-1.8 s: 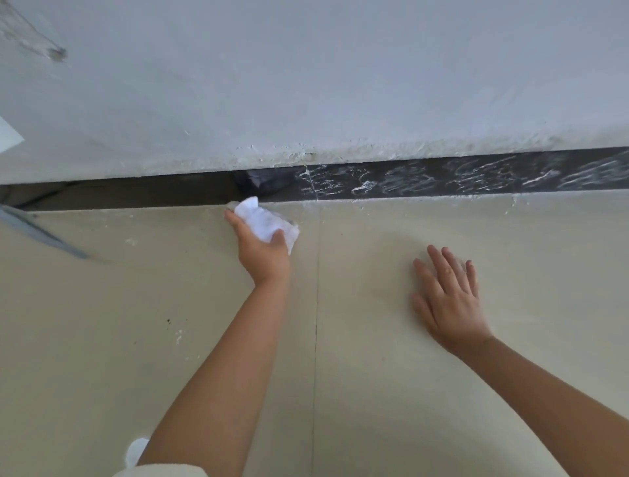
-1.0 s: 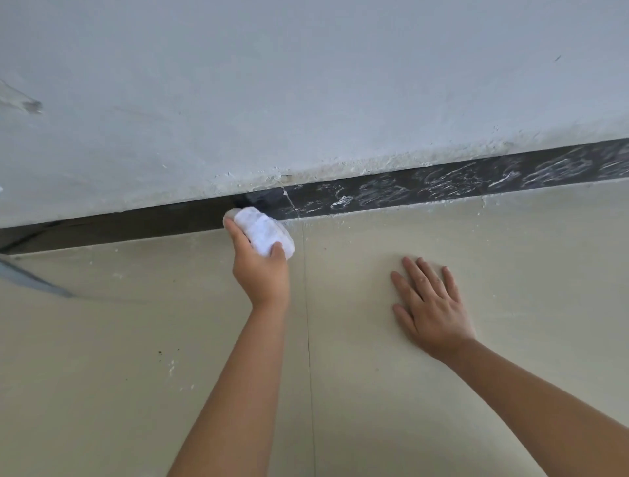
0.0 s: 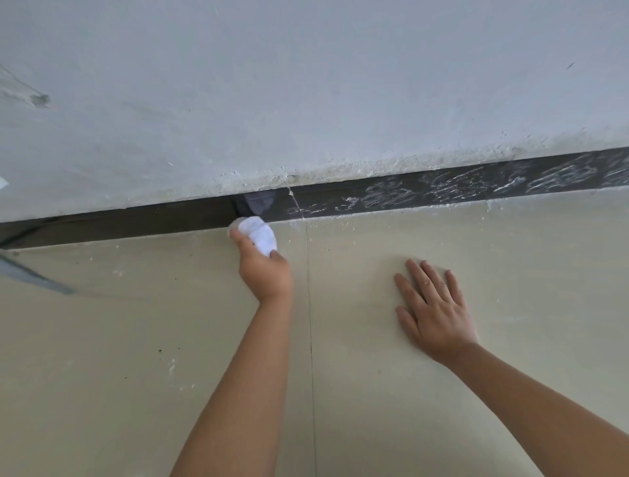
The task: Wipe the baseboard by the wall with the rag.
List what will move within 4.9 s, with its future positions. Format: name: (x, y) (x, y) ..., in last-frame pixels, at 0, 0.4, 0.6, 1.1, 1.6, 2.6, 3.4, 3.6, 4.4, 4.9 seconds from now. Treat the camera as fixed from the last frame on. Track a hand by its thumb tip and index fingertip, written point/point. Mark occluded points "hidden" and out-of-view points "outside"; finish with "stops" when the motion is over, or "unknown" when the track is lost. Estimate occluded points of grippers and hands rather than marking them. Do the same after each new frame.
white rag: (255, 235) (375, 218) (350, 231) (182, 242) (321, 221) (346, 218) (339, 205) (395, 195) (387, 203) (341, 225)
left hand: (267, 251)/(225, 230) (372, 237)/(354, 194) (349, 253)/(321, 214) (186, 255)/(169, 240) (324, 238)/(294, 202) (348, 240)/(332, 195) (350, 234)/(321, 189) (403, 237)/(393, 177) (395, 234)/(380, 182) (336, 260)/(323, 212)
right hand: (401, 306)/(406, 288) (402, 305)/(406, 287) (402, 304)/(405, 286) (399, 305)/(404, 286) (399, 303)/(406, 287) (399, 294)/(406, 298) (454, 300)/(454, 268) (452, 299)/(453, 275) (453, 299)/(454, 272) (453, 299)/(454, 268)

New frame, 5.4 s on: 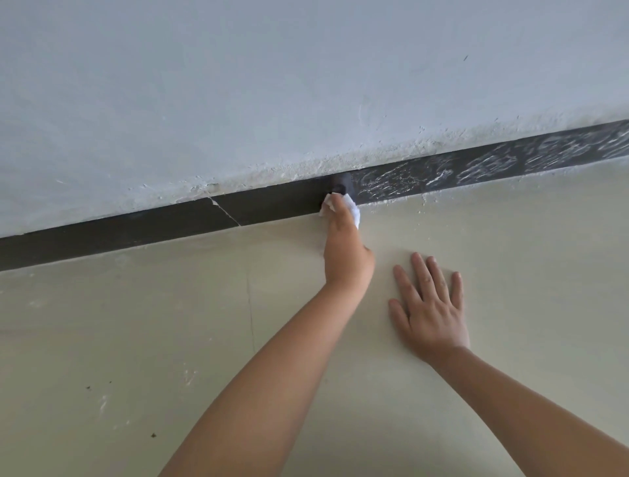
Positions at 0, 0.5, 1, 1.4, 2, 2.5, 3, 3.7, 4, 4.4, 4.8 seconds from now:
white rag: (342, 209) (271, 229) (278, 220) (363, 207) (306, 229) (363, 181) (463, 184) (356, 213) (353, 197) (477, 177) (342, 216)
left hand: (345, 239)/(328, 192) (271, 267)/(254, 214) (288, 248)/(258, 210) (364, 237)/(343, 192) (309, 264)/(279, 219) (380, 214)/(335, 171) (444, 224)/(413, 170) (367, 241)/(334, 197) (378, 222)/(347, 179) (486, 226)/(498, 163) (363, 233)/(323, 198)
right hand: (394, 299)/(396, 264) (392, 298)/(397, 266) (392, 298)/(397, 266) (392, 297)/(396, 268) (395, 290)/(399, 258) (536, 315)/(494, 265) (519, 288)/(504, 297) (517, 289)/(505, 289) (521, 277)/(504, 283) (519, 276)/(506, 265) (522, 277)/(506, 276)

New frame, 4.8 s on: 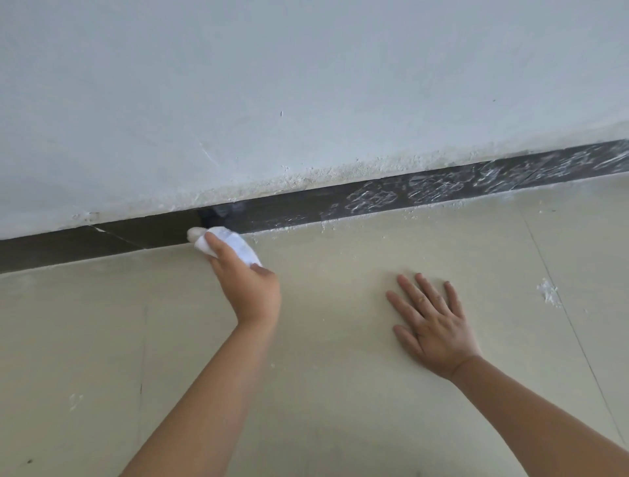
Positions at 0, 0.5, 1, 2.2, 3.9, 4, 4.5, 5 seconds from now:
white rag: (225, 245) (280, 227) (273, 244) (291, 203) (235, 234) (287, 229) (190, 244) (311, 210)
left hand: (248, 261)/(204, 228) (310, 250)/(276, 210) (291, 253)/(276, 213) (327, 245)/(309, 188) (262, 265)/(235, 225) (299, 267)/(283, 220) (212, 257)/(166, 232) (346, 248)/(318, 196)
right hand: (396, 306)/(399, 302) (395, 307)/(395, 302) (401, 305)/(399, 302) (400, 307)/(399, 303) (395, 310)/(398, 298) (394, 310)/(397, 298) (395, 309)/(400, 298) (431, 315)/(436, 302)

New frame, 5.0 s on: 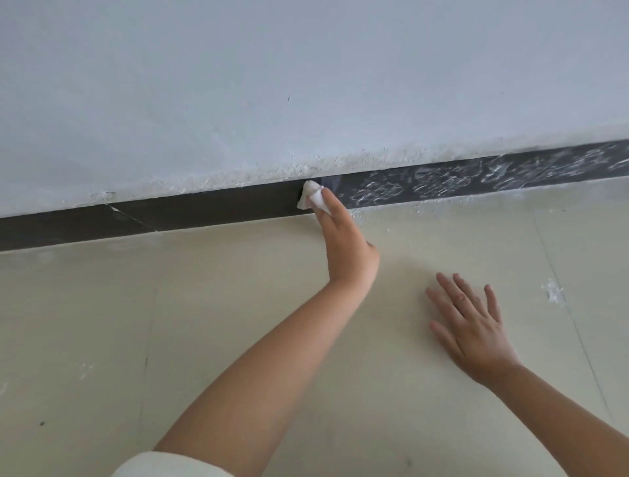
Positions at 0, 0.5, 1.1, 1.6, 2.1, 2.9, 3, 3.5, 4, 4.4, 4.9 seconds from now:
white rag: (316, 198) (484, 171) (492, 180) (432, 219) (405, 186) (355, 231) (321, 231) (474, 181) (290, 224) (331, 206) (462, 201)
left hand: (348, 237)/(323, 184) (488, 230)/(493, 162) (505, 219)/(493, 162) (443, 257)/(424, 204) (443, 218)/(415, 171) (369, 261)/(349, 209) (341, 251)/(313, 208) (491, 232)/(487, 174) (318, 253)/(286, 211) (364, 234)/(333, 193) (470, 247)/(462, 192)
right hand: (429, 306)/(436, 296) (525, 294)/(515, 298) (540, 310)/(513, 300) (535, 296)/(512, 300) (511, 316)/(492, 271) (529, 290)/(507, 294) (529, 286)/(508, 293) (527, 287)/(508, 289) (528, 288)/(506, 284) stops

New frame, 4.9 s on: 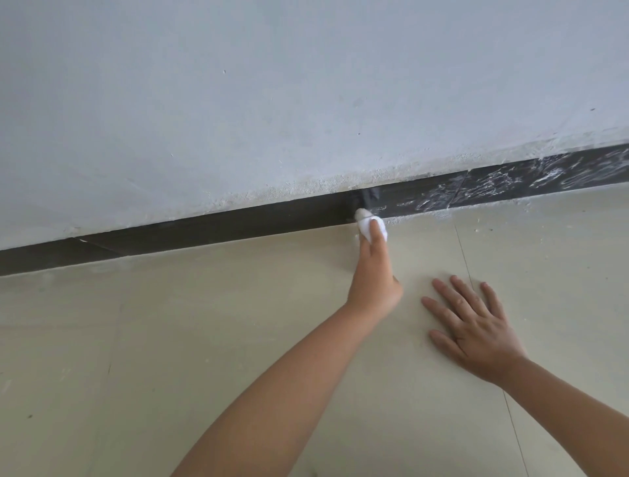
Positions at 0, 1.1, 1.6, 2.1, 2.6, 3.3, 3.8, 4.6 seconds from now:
white rag: (371, 225) (397, 218) (351, 221) (394, 238) (289, 224) (271, 247) (303, 228) (236, 233)
left hand: (379, 269)/(371, 217) (410, 264)/(404, 209) (387, 249)/(356, 209) (408, 281)/(397, 227) (322, 248)/(294, 211) (292, 270)/(262, 233) (322, 263)/(310, 218) (255, 259)/(231, 222)
right hand: (430, 315)/(428, 303) (431, 310)/(439, 313) (415, 325)/(417, 290) (443, 335)/(424, 286) (422, 320)/(428, 312) (426, 315)/(433, 314) (424, 315)/(436, 309) (423, 317)/(436, 308)

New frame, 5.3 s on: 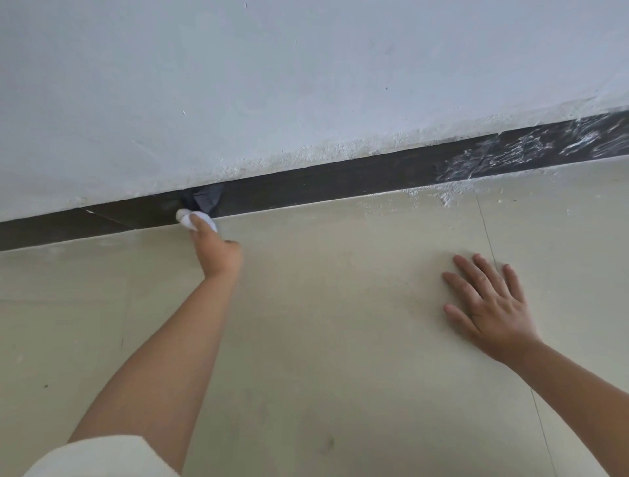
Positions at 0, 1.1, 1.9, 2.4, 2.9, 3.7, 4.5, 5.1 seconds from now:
white rag: (197, 220) (430, 162) (505, 172) (472, 166) (578, 148) (557, 142) (436, 187) (575, 162)
left hand: (215, 222)/(189, 199) (448, 211)/(437, 147) (523, 219)/(495, 158) (506, 205)/(481, 155) (569, 200)/(575, 147) (581, 199)/(582, 134) (458, 213)/(424, 175) (570, 206)/(565, 148)
right hand: (440, 288)/(454, 282) (575, 293)/(536, 257) (589, 294)/(568, 248) (585, 302)/(569, 250) (621, 298)/(583, 248) outside/(624, 226) outside/(610, 244) outside/(621, 279)

